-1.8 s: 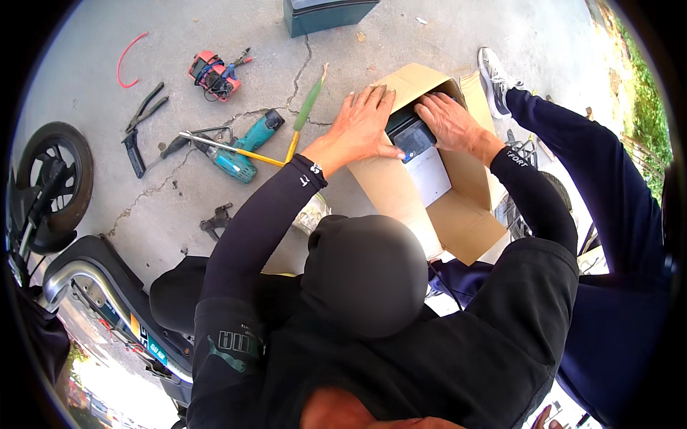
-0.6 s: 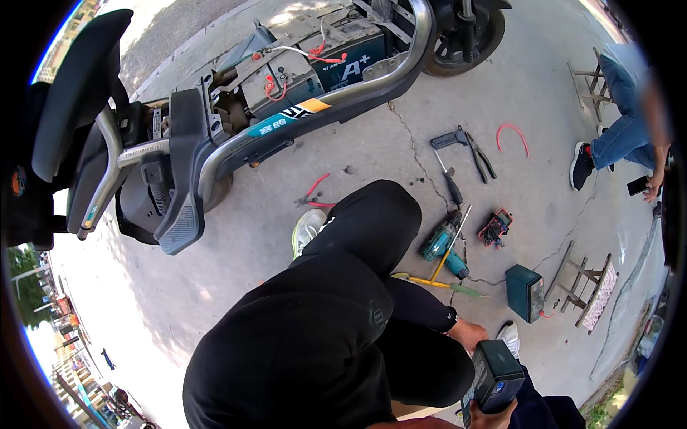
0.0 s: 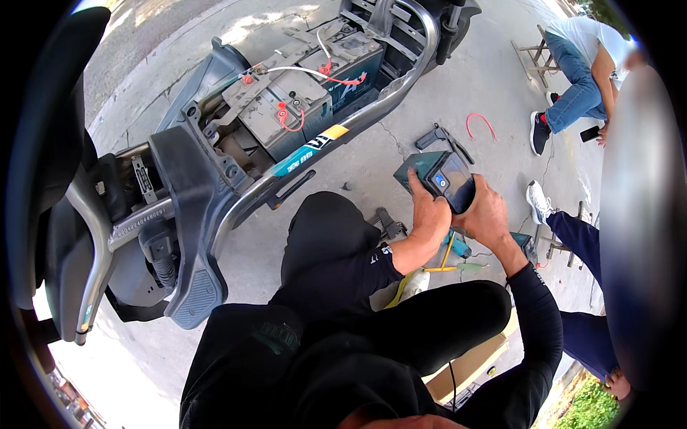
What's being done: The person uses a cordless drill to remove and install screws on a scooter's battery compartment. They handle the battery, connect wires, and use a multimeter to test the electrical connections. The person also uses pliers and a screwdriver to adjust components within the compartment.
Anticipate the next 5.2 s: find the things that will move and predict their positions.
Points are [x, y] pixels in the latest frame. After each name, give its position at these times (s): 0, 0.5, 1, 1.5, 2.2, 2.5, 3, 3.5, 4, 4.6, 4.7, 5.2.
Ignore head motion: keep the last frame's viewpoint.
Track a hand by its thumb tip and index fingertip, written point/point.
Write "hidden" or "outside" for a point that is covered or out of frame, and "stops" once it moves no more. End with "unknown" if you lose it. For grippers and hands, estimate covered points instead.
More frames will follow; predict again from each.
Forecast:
dark green battery with black top: [438, 180] [402, 148] [367, 161] [367, 155] [375, 152] [374, 151] [375, 160] [388, 167] [385, 174] [399, 174] [399, 172] [393, 179]
white battery wire with red ends: [311, 72] [311, 72] [311, 72] [311, 72] [311, 72] [311, 72] [311, 72] [311, 72] [311, 72] [311, 72] [310, 71] [298, 85]
left hand: [445, 194]/[417, 171] [443, 168]/[405, 162] [428, 153]/[394, 142] [446, 155]/[427, 136] [408, 243]/[407, 237] [416, 220]/[415, 214] [405, 205]/[405, 199] [372, 183]/[372, 181] [402, 197]/[368, 173] [368, 127]/[372, 110] [341, 105]/[348, 81] [314, 120]/[326, 109]
right hand: [450, 215]/[473, 178] [414, 167]/[431, 145] [383, 156]/[370, 144] [381, 163]/[366, 136] [447, 155]/[443, 136] [418, 164]/[400, 129] [399, 165]/[404, 150] [410, 172]/[409, 155] [386, 158]/[374, 154] [425, 180]/[400, 144] [420, 174]/[397, 139] [407, 181]/[381, 162]

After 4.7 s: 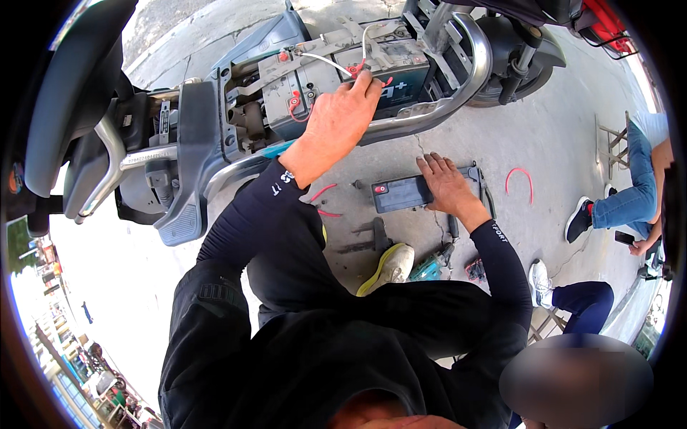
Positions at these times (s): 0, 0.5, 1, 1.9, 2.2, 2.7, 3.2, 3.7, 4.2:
dark green battery with black top: [412, 192] [405, 195] [405, 194] [406, 199] [426, 219] [437, 86] [395, 76] [395, 92] [399, 81]
white battery wire with red ends: [338, 66] [323, 77] [337, 75] [345, 75] [345, 75] [327, 58] [316, 65] [313, 66] [338, 75]
left hand: [359, 108]/[375, 87] [323, 115]/[340, 108] [356, 117]/[372, 105] [389, 209]/[398, 187] [399, 230]/[424, 196] [359, 86]/[371, 73] [319, 104]/[320, 103] [318, 104]/[327, 104] [387, 119]/[370, 53]
right hand: [430, 204]/[421, 159] [416, 204]/[399, 175] [414, 206]/[398, 167] [418, 206]/[414, 186] [432, 239]/[438, 204] [490, 119]/[474, 51] [447, 90]/[414, 31] [435, 90]/[404, 51] [438, 95]/[403, 52]

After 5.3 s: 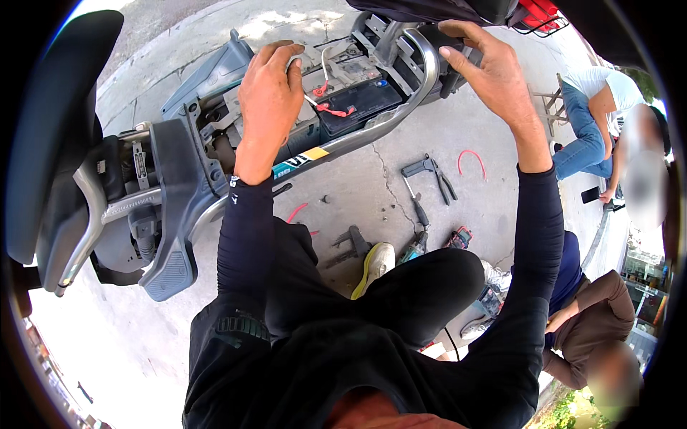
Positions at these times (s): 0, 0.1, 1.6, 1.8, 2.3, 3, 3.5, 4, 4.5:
teal cordless drill: [413, 250] [413, 250] [417, 257] [417, 256] [433, 297] [487, 249] [545, 207] [468, 155] [452, 131]
small metal terminal screw: hidden hidden hidden hidden [413, 226] [431, 201] [411, 82] [371, 64] [372, 71]
left hand: [297, 58]/[297, 46] [293, 58]/[295, 48] [363, 200]/[370, 190] [392, 224]/[396, 217] [414, 229]/[414, 221] [433, 204]/[430, 196] [404, 84]/[408, 71] [356, 68]/[368, 54] [359, 72]/[372, 62]
right hand: [443, 51]/[442, 27] [420, 69]/[421, 54] [409, 282]/[419, 265] [404, 275]/[417, 258] [416, 312]/[423, 306] [452, 263]/[454, 256] [503, 216]/[488, 190] [461, 192]/[449, 162] [438, 181]/[429, 163]

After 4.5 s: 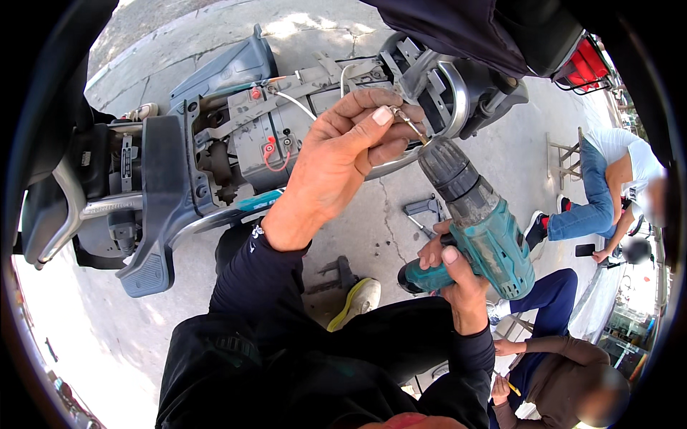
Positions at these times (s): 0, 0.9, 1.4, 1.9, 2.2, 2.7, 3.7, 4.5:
teal cordless drill: [481, 238] [471, 217] [468, 209] [435, 190] [423, 183] [409, 185] [386, 84] [369, 85]
small metal terminal screw: [395, 110] [415, 101] [400, 104] [347, 124] [334, 125] [336, 131] hidden hidden
left hand: [379, 109]/[397, 99] [377, 86]/[402, 76] [336, 143]/[337, 131] [326, 125]/[323, 118] [327, 125]/[325, 120] [327, 132]/[326, 127] [334, 130]/[330, 123] [328, 130]/[322, 123]
right hand: [443, 250]/[437, 223] [469, 224]/[442, 212] [457, 211]/[432, 200] [411, 201]/[407, 182] [394, 195]/[393, 180] [389, 203]/[395, 185] [384, 117]/[390, 108] [383, 118]/[400, 118]

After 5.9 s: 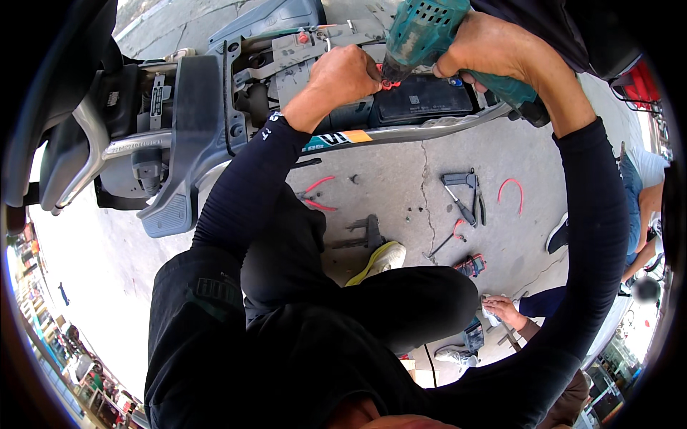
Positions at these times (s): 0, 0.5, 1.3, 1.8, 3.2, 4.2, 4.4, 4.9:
teal cordless drill: [429, 34] [428, 31] [411, 25] [418, 15] [520, 251] [526, 258] [529, 261] [498, 258]
white battery wire with red ends: [349, 62] [351, 60] [355, 72] [358, 80] stops
left hand: [374, 81]/[373, 77] [375, 80]/[372, 77] [430, 76]/[410, 15] [444, 55]/[411, 14] [395, 30]/[389, 25] [376, 56]/[363, 50] [415, 198]/[418, 178] [367, 183]/[377, 170]
right hand: [444, 72]/[464, 74] [447, 71]/[450, 62] [451, 63]/[435, 48] [448, 59]/[429, 39] [499, 244]/[494, 221] [528, 259]/[505, 234] [525, 257]/[502, 234] [476, 272]/[464, 249]

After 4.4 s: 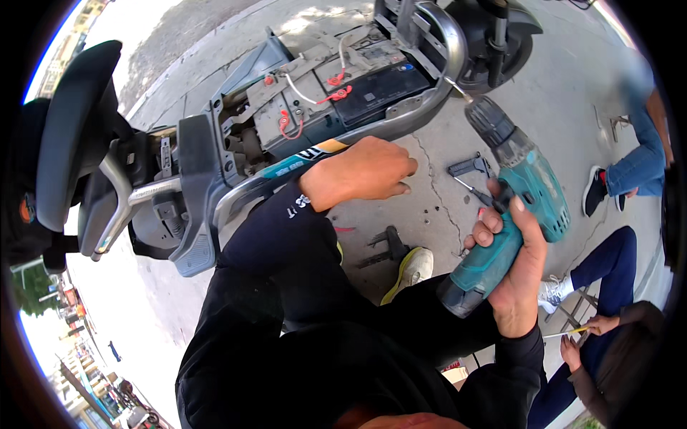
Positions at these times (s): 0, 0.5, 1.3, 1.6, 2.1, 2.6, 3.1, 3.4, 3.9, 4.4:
teal cordless drill: [523, 198] [485, 210] [405, 239] [406, 232] stops
small metal terminal screw: hidden hidden hidden hidden [466, 263] [458, 254] [458, 254] [461, 254] [459, 252] [436, 207]
left hand: [403, 189]/[401, 170] [362, 193]/[370, 178] [375, 210]/[385, 194] [382, 209]/[394, 194] [381, 209]/[394, 195] [380, 209]/[393, 194] [375, 211]/[387, 196] [373, 212]/[386, 198] [372, 214]/[388, 201] [438, 212]/[444, 203]
right hand: [520, 199]/[490, 187] [451, 228]/[439, 212] [413, 238]/[414, 224] [412, 237]/[414, 226] [463, 267]/[468, 265] [456, 254]/[458, 259] [459, 254]/[460, 258] [460, 255]/[461, 258] [460, 253]/[461, 256] [441, 200]/[430, 204]

